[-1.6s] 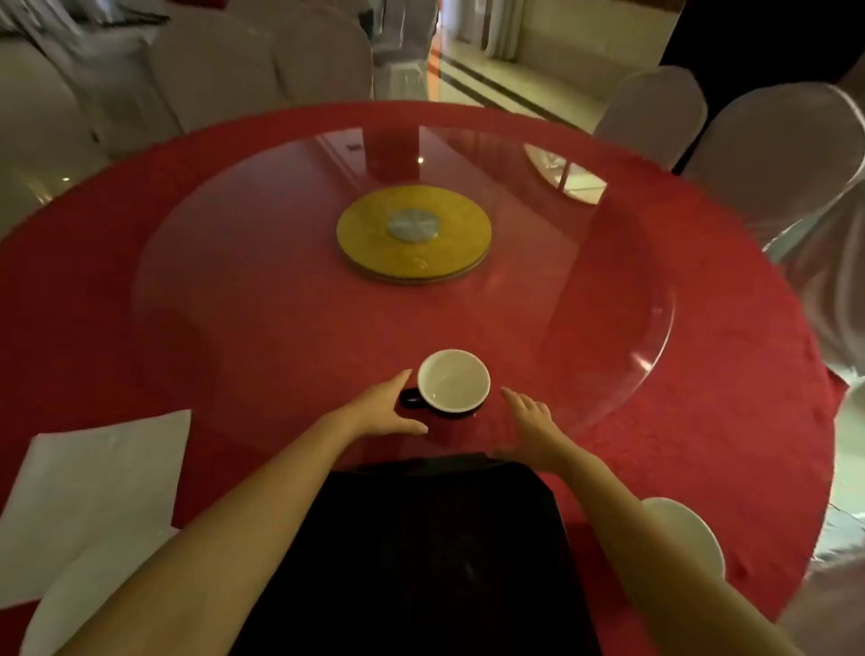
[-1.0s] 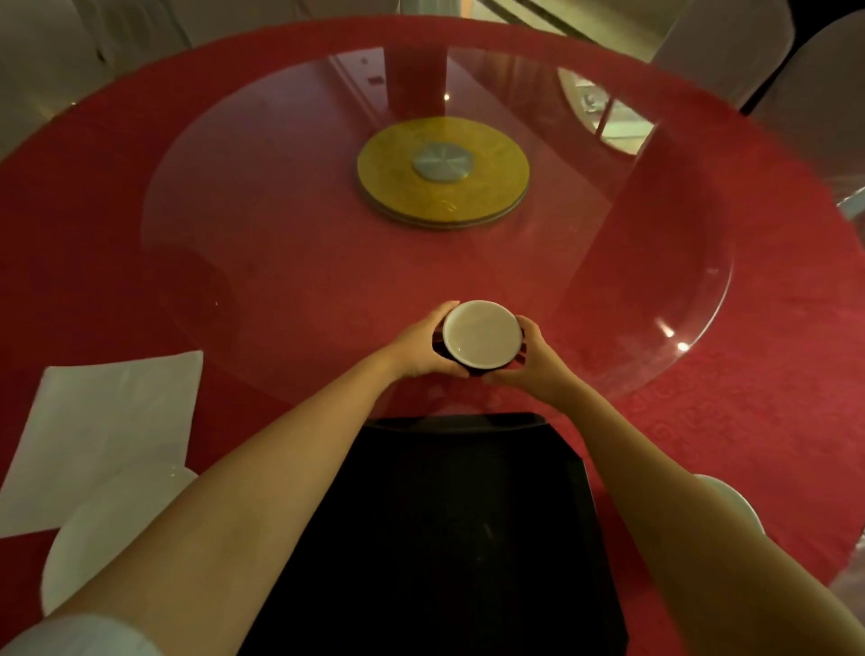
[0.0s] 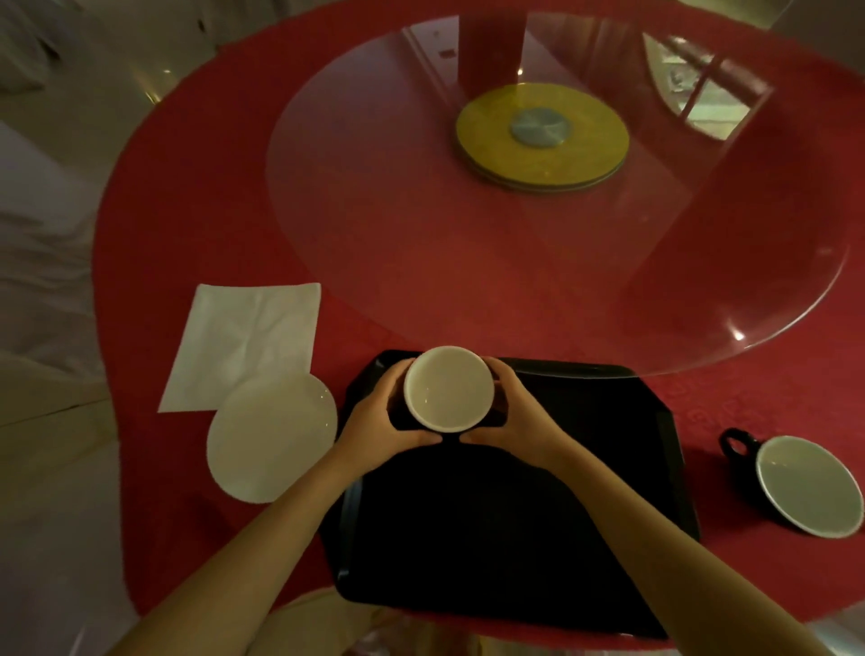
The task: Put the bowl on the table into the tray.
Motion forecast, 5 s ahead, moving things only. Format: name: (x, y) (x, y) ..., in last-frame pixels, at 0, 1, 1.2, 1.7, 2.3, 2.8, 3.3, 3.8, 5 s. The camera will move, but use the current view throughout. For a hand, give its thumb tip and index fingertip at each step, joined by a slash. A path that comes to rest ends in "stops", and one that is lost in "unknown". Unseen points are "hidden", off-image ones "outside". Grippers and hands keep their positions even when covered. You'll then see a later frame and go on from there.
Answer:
black and white handled bowl: (449, 391) (429, 401) stops
black and white handled bowl: (803, 486) (803, 486) (803, 486) (803, 486) (803, 486) (803, 486) (791, 483) (791, 461) (444, 505)
left hand: (445, 437)/(421, 357) (411, 443)/(396, 365) (386, 379)/(391, 344) (487, 349)/(489, 313) (684, 456)/(692, 379) (743, 506)/(766, 412) (752, 506)/(766, 427) (752, 493)/(760, 411) (447, 558)/(410, 472)
right hand: (457, 439)/(472, 358) (445, 446)/(463, 366) (474, 429)/(478, 361) (549, 414)/(585, 355) (758, 530)/(834, 458) (835, 582)/outside (783, 543)/(816, 470) (792, 521)/(812, 443) (472, 560)/(459, 457)

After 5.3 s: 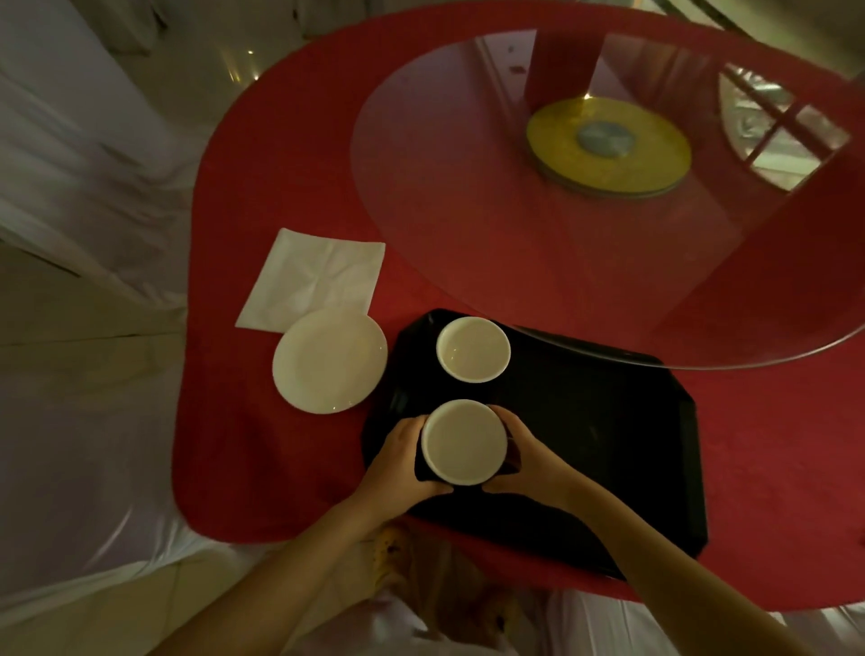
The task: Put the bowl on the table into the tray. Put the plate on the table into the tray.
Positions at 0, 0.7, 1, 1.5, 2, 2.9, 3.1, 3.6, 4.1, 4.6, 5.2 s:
white round plate: (330, 360) (330, 360) (330, 360) (330, 360) (340, 365) (401, 310) (476, 323) (602, 405) (588, 434) (583, 417) (585, 411)
left hand: (458, 486)/(435, 414) (413, 391)/(402, 359) (351, 335)/(344, 314) (284, 352)/(273, 319) (293, 364)/(288, 334) (342, 299)/(344, 258) (418, 305)/(423, 262) (551, 385)/(556, 353) (557, 416)/(543, 380) (554, 402)/(537, 369) (558, 393)/(543, 372)
right hand: (481, 489)/(483, 405) (475, 421)/(478, 353) (417, 365)/(424, 308) (361, 343)/(366, 299) (384, 343)/(368, 309) (459, 303)/(448, 256) (536, 321)/(531, 270) (664, 410)/(657, 359) (646, 435)/(638, 396) (637, 418)/(639, 387) (628, 411)/(635, 378)

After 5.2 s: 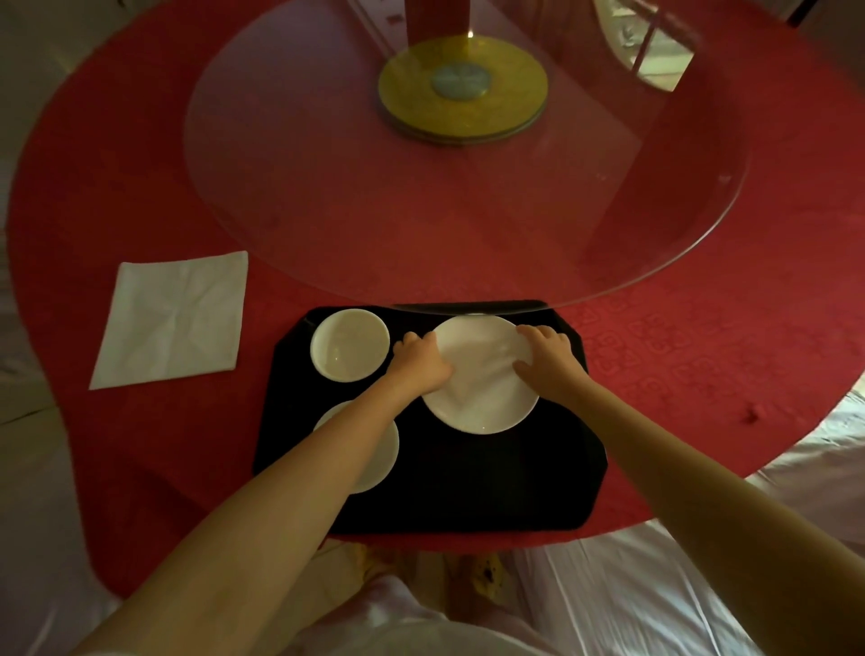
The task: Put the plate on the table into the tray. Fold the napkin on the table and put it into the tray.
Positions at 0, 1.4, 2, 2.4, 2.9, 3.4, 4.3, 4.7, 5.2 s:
white round plate: (480, 373) (395, 386) stops
white cloth napkin: (174, 319) (174, 319) (167, 315) (161, 350) (160, 364) (141, 378) (143, 389) (118, 369) (60, 334)
left hand: (447, 364)/(433, 345) (182, 383)/(169, 346) (190, 386)/(182, 355) (181, 425)/(184, 419) (184, 446)/(186, 428) (126, 454)/(128, 442) (87, 450)/(91, 443) outside outside
right hand: (517, 363)/(521, 326) (213, 368)/(228, 341) (225, 368)/(224, 371) (178, 408)/(196, 404) (241, 357)/(221, 352) (231, 353)/(234, 356) (247, 373)/(241, 364) (175, 316)/(178, 313) (99, 240)/(112, 239)

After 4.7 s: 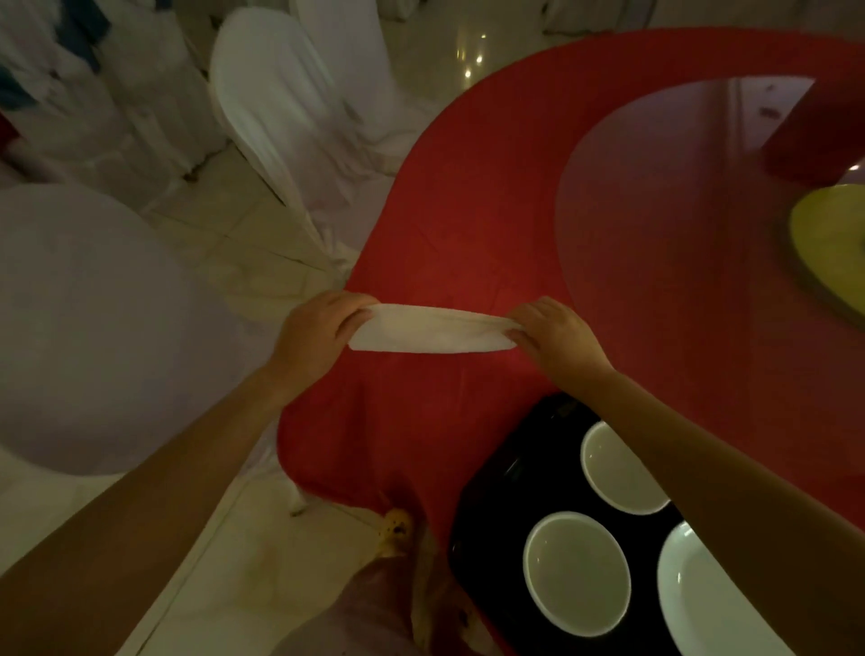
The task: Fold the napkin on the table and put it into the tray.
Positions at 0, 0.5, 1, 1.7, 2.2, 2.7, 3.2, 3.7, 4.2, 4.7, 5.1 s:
white cloth napkin: (435, 330) (443, 291) (458, 336) (459, 332) (452, 341) (451, 351) (452, 355) (454, 358) (448, 358) (463, 361) (462, 334)
left hand: (365, 310)/(372, 299) (363, 231)/(368, 232) (398, 268)/(405, 265) (409, 276)/(412, 275) (391, 331)/(397, 326) (383, 372)/(389, 368) (391, 382)/(391, 374) (437, 355)/(438, 329) (414, 340)/(409, 309) (469, 336)/(488, 312) (507, 300)/(510, 302)
right hand: (514, 329)/(515, 327) (547, 258)/(547, 258) (541, 294)/(538, 296) (525, 282)/(520, 288) (519, 350)/(519, 344) (518, 391)/(514, 389) (520, 389)/(516, 384) (450, 349)/(471, 321) (484, 347)/(513, 323) (509, 352)/(535, 346) (511, 303)/(518, 297)

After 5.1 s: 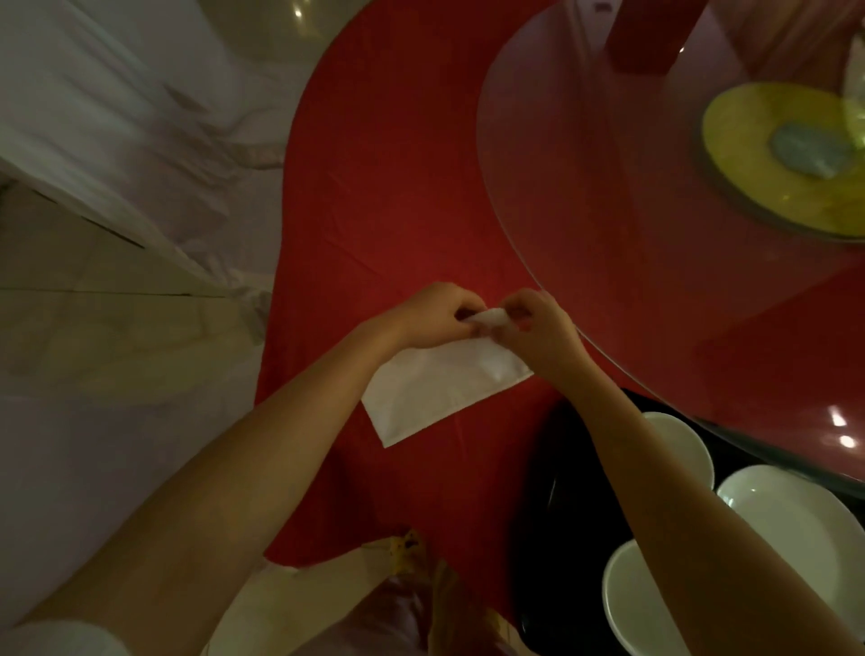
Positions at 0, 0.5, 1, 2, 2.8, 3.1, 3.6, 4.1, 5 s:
white cloth napkin: (446, 376) (502, 251) (463, 389) (459, 349) (467, 351) (463, 354) (478, 326) (578, 354) outside
left hand: (489, 326)/(490, 324) (477, 254)/(494, 225) (411, 394)/(447, 376) (443, 322)/(446, 318) (447, 315)/(440, 307) (472, 320)/(462, 309) (484, 290)/(469, 301) (554, 283)/(561, 315) outside
right hand: (492, 325)/(497, 314) (532, 249)/(530, 252) (478, 461)/(469, 451) (472, 323)/(483, 312) (493, 321)/(509, 323) (490, 319)/(501, 318) (521, 300)/(524, 319) (639, 313)/(616, 344) outside

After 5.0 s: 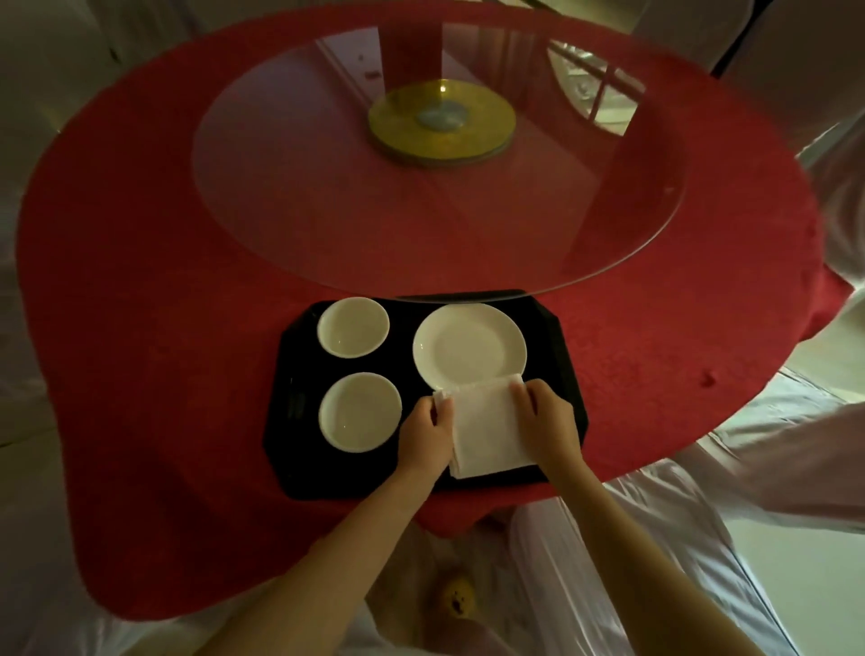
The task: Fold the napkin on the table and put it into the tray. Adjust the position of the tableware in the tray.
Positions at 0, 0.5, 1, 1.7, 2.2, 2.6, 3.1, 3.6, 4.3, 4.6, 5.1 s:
white cloth napkin: (485, 426) (488, 446) (491, 449) (491, 449) (484, 433) (488, 434) (486, 434) (478, 430) stops
left hand: (446, 392)/(448, 409) (454, 428)/(448, 422) (443, 396)/(426, 374) (454, 414)/(431, 377) (462, 454)/(443, 406) (463, 454)/(446, 407) (460, 455)/(445, 407) (405, 421)/(388, 378) (335, 439)/(324, 390) (332, 438)/(329, 389) (299, 370)/(291, 326)
right hand: (516, 380)/(520, 411) (525, 425)/(527, 433) (513, 375)/(516, 371) (514, 391)/(525, 369) (510, 421)/(517, 387) (516, 427)/(522, 392) (519, 433)/(522, 401) (480, 409)/(489, 375) (400, 432)/(389, 384) (394, 448)/(394, 393) (419, 361)/(415, 331)

